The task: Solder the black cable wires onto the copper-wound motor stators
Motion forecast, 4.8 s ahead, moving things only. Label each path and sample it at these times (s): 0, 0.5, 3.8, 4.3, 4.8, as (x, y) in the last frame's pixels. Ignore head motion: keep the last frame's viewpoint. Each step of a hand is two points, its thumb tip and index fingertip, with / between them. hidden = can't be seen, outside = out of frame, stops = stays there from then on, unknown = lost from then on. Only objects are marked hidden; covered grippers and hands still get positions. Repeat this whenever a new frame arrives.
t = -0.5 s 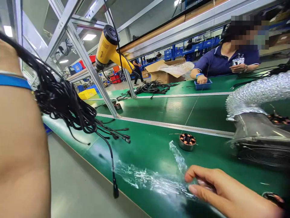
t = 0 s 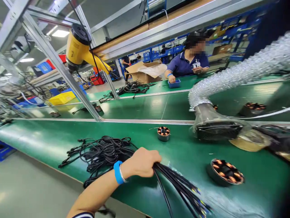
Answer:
bundle of black cables: (113, 154) (119, 161) (109, 164) (107, 164) (111, 153)
left hand: (154, 167)/(156, 167) (167, 177)/(175, 157) outside (79, 166)/(69, 170) (94, 149)/(89, 147)

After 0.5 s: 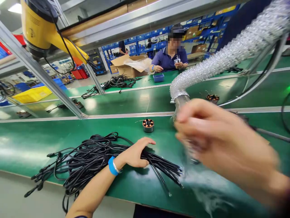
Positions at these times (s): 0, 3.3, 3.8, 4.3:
bundle of black cables: (100, 157) (92, 162) (89, 162) (93, 150)
left hand: (149, 164)/(156, 146) (100, 215)/outside (58, 169)/(45, 175) (75, 148)/(70, 147)

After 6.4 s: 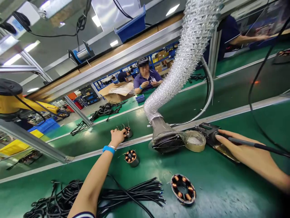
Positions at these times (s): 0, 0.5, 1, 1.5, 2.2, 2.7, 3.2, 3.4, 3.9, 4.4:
soldering iron: (240, 142) (241, 154) (244, 181) (197, 208) outside (195, 194) (182, 183) (184, 182) (182, 188) (181, 194)
copper-wound stator with silver rim: (183, 189) (183, 189) (183, 189) (183, 189) (181, 190) (187, 193) hidden hidden hidden (175, 195)
copper-wound stator: (127, 133) (129, 146) stops
single black cable: (129, 195) (129, 195) (129, 195) (129, 195) outside (161, 192) (162, 182) (158, 185) (162, 183) (159, 188)
thin silver solder wire: hidden (132, 125) (136, 122) (117, 134) (118, 157) (108, 82) (100, 74) (100, 74) (102, 77) (104, 80)
left hand: (125, 136)/(124, 132) (126, 147)/(126, 144) (140, 151)/(143, 158) (134, 193)/(139, 205) outside (161, 186)/(165, 204) (165, 182)/(168, 191) (166, 185)/(168, 193) (163, 183)/(168, 187) (163, 182)/(163, 191)

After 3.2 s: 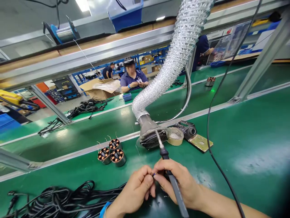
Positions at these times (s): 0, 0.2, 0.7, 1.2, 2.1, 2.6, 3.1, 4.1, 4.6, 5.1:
soldering iron: (169, 173) (170, 171) (169, 177) (168, 182) (170, 175) (169, 180) (168, 179) (193, 173) (193, 170) (191, 170)
copper-wound stator with silver rim: hidden hidden hidden (160, 185) (162, 183) (161, 181) (159, 177) (165, 178) stops
single black cable: (152, 174) (147, 178) (151, 176) (149, 181) (143, 178) (143, 178) (143, 179) (140, 179) stops
thin silver solder wire: (88, 61) (87, 59) (90, 64) (92, 69) (111, 113) (110, 117) (110, 114) (110, 122) (111, 124) (112, 125)
left hand: (153, 174)/(155, 183) (154, 177)/(154, 184) (151, 176)/(155, 179) (151, 175)/(150, 184) (153, 177)/(150, 186) (154, 179)/(152, 187) (156, 182)/(154, 189) (149, 174)/(149, 182) stops
right hand: (159, 173)/(157, 171) (159, 174)/(158, 171) (159, 178)/(158, 174) (155, 187)/(153, 184) (161, 174)/(156, 174) (163, 180)/(153, 179) (160, 179)/(154, 181) (179, 169)/(171, 162) (178, 167)/(175, 165) (177, 167)/(174, 165)

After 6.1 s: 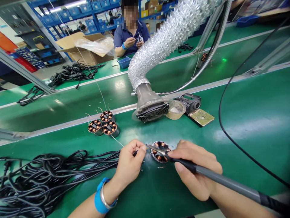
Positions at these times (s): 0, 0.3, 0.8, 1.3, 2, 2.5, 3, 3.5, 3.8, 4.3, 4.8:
soldering iron: (193, 167) (196, 166) (196, 164) (196, 164) (168, 157) (166, 153) (179, 156) (208, 154) (205, 156) (206, 180) (215, 179)
thin silver solder wire: (100, 94) (100, 94) (100, 94) (101, 95) (102, 92) (103, 91) (102, 91) (105, 92) stops
left hand: (146, 145)/(145, 153) (146, 146)/(145, 153) (146, 146)/(145, 153) (145, 145)/(145, 153) (150, 153)/(148, 158) (148, 150)/(143, 155) (148, 149)/(145, 157) stops
right hand: (178, 162)/(169, 157) (183, 162)/(173, 156) (183, 160)/(174, 155) (183, 160)/(174, 154) (160, 151)/(149, 152) (157, 151)/(153, 148) (168, 151)/(159, 145) (188, 150)/(182, 147) (185, 152)/(179, 149) (189, 173)/(177, 169) (197, 173)/(184, 165)

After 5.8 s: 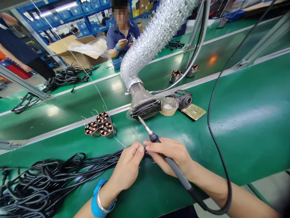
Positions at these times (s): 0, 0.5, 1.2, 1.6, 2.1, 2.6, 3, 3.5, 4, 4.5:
soldering iron: (165, 156) (164, 161) (167, 157) (179, 160) (205, 171) (201, 181) (199, 191) (203, 191) (206, 139) (193, 147)
left hand: (143, 145)/(140, 158) (145, 148)/(143, 158) (146, 148)/(143, 158) stops
right hand: (154, 149)/(146, 150) (154, 155)/(145, 154) (157, 150)/(152, 149) (166, 155)/(161, 148) (187, 164)/(180, 159) (185, 174)/(175, 167) (185, 182)/(174, 173) (188, 182)/(177, 172) (190, 133)/(186, 126) (176, 140)/(173, 136)

